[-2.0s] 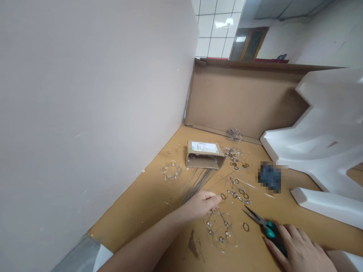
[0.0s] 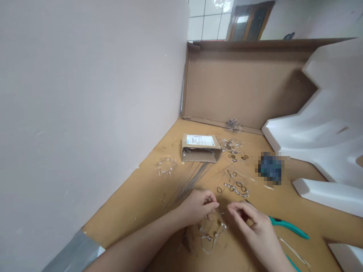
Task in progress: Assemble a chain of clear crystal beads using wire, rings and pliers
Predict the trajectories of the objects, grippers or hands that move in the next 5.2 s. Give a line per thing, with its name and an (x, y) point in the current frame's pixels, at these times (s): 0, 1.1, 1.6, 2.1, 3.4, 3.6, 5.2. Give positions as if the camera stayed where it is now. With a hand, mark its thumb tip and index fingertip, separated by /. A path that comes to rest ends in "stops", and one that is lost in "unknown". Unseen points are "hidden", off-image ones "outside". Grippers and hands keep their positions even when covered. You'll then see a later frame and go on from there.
green and black needle-nose pliers: (273, 222) (273, 222) (273, 222) (273, 222) (273, 222) (273, 222) (251, 229)
clear crystal bead and wire chain: (213, 229) (216, 229) (212, 218) (214, 217) (214, 226) (214, 225) (212, 217)
left hand: (218, 205)/(216, 207) (226, 210)/(223, 213) (218, 192)/(215, 196) (214, 191)/(216, 192) (217, 206)/(217, 210) (218, 202)/(217, 205) (215, 196)/(216, 199)
right hand: (231, 211)/(229, 212) (230, 207)/(225, 208) (225, 209)/(220, 207) (227, 205)/(221, 206) (224, 213)/(220, 210) (224, 214)/(218, 211) (271, 240)/(260, 225)

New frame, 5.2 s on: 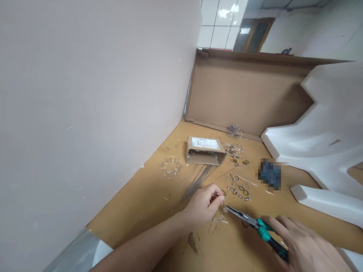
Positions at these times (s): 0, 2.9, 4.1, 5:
green and black needle-nose pliers: (261, 227) (257, 221) hidden (254, 219)
right hand: (274, 241)/(263, 227) (266, 234)/(260, 220) unknown

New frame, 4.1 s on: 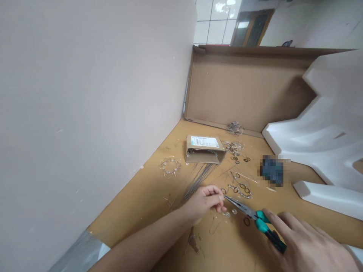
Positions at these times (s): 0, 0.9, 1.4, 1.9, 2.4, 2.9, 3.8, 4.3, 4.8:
green and black needle-nose pliers: hidden (255, 218) (253, 223) (250, 230) (247, 236) stops
clear crystal bead and wire chain: (221, 215) (220, 215) (220, 201) (215, 196) (225, 203) (220, 209) (221, 213) stops
left hand: (226, 198)/(222, 199) (226, 196)/(221, 198) (218, 185)/(213, 188) (212, 177)/(208, 180) (220, 186)/(215, 189) (222, 187)/(218, 189) (225, 193)/(218, 199) (227, 194)/(222, 198) (226, 194)/(224, 203)

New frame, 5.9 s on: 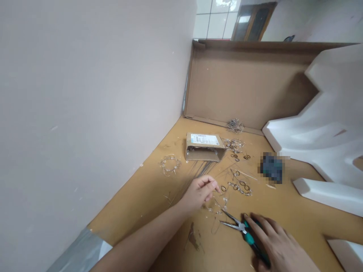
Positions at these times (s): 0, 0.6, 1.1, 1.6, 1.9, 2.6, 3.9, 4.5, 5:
green and black needle-nose pliers: (247, 232) (265, 218) (258, 215) (257, 219) (256, 223) (256, 223) (256, 228) (269, 223) (265, 222)
clear crystal bead and wire chain: (217, 205) (214, 205) (215, 208) (215, 213) (215, 213) (216, 215) (216, 215) (217, 211) (221, 213)
left hand: (217, 182)/(218, 191) (218, 182)/(217, 191) (220, 185)/(220, 194) (220, 184)/(218, 194) (220, 185)/(218, 193) (220, 185)/(218, 194) (220, 186)/(218, 196) (219, 184)/(217, 192) (222, 189)/(221, 196)
right hand: (263, 251)/(245, 218) (281, 236)/(260, 215) (273, 227)/(257, 213) (275, 235)/(252, 222) (273, 241)/(254, 232) (272, 239)/(258, 234) (268, 243)/(258, 242) (274, 238)/(266, 225) (263, 228)/(266, 214)

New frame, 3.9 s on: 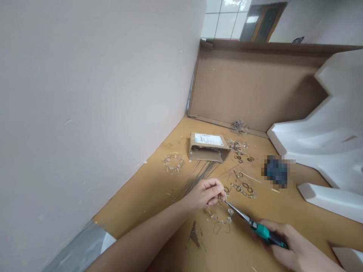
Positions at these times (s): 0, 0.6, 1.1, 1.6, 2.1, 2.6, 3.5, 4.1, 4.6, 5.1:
green and black needle-nose pliers: (260, 230) (273, 226) (268, 225) (275, 222) stops
clear crystal bead and wire chain: (220, 215) (221, 211) (224, 213) (220, 211) (222, 214) (221, 221) (228, 227) (226, 228) (222, 219) (223, 223)
left hand: (225, 186)/(222, 196) (223, 184)/(221, 191) (226, 189)/(225, 196) (227, 189)/(222, 190) (230, 197)/(225, 196) (224, 198)/(222, 200) (224, 205)/(225, 209) stops
right hand: (272, 246)/(261, 244) (278, 241)/(269, 228) (266, 231)/(269, 217) (231, 216)/(228, 208) (234, 209)/(232, 212) (231, 211)/(229, 211) (232, 210)/(230, 214) (232, 209)/(227, 209) unknown

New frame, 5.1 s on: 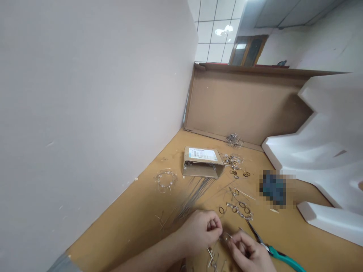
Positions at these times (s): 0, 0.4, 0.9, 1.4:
left hand: (219, 233)/(221, 236) (214, 227)/(216, 229) (218, 232)/(221, 237) (215, 230)/(216, 236)
right hand: (228, 241)/(231, 253) (227, 238)/(226, 243) (228, 236)/(223, 236) (258, 209)/(254, 209)

